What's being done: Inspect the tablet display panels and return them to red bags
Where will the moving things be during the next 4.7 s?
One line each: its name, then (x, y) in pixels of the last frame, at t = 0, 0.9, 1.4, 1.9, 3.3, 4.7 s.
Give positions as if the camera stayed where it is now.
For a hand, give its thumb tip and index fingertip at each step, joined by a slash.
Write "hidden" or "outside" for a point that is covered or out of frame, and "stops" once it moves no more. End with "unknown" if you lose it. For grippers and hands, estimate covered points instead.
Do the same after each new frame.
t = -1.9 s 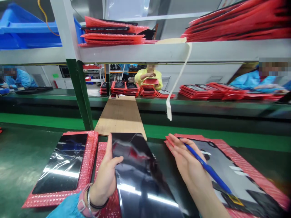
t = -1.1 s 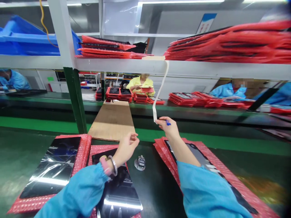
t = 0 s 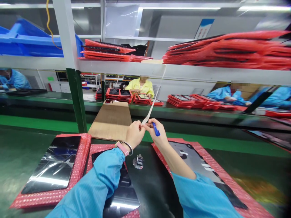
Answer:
black tablet display panel: (119, 187) (119, 187) (119, 187) (119, 187) (110, 183) (110, 181)
blue pen: (156, 129) (161, 136) (149, 137) (154, 139) (143, 203) (149, 202)
long masking tape strip: (156, 97) (153, 97) (158, 93) (163, 93) (155, 92) (155, 92)
small piece of masking tape: hidden hidden hidden (134, 123) hidden (130, 185)
left hand: (147, 125)/(145, 124) (143, 125)/(142, 126) (138, 124)/(140, 127) (134, 119)/(133, 119) outside/(104, 208) outside/(100, 202)
right hand: (144, 120)/(143, 118) (144, 123)/(143, 125) (142, 124)/(139, 124) (146, 123)/(140, 125) (126, 181)/(129, 188) (131, 183)/(132, 186)

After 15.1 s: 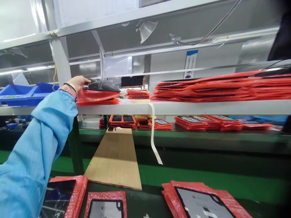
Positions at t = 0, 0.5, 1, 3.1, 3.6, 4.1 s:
black tablet display panel: (102, 85) (98, 94) (98, 94) hidden hidden hidden
tablet display panel with silver back: (106, 210) (106, 210) outside (99, 199) (104, 192) (106, 197)
blue pen: hidden hidden outside hidden (158, 217) outside
left hand: (93, 81)/(94, 83) (94, 75)/(95, 72) outside (75, 188)/(78, 169) (80, 185)/(80, 168) (82, 187)/(84, 169)

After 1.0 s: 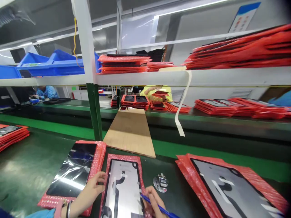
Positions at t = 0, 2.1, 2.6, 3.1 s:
tablet display panel with silver back: (124, 191) (128, 154) (129, 150) (132, 154)
blue pen: (159, 208) hidden (189, 171) (190, 174)
left hand: (106, 187)/(107, 177) (109, 141)/(108, 129) (112, 141)/(108, 129) (114, 142)/(113, 130)

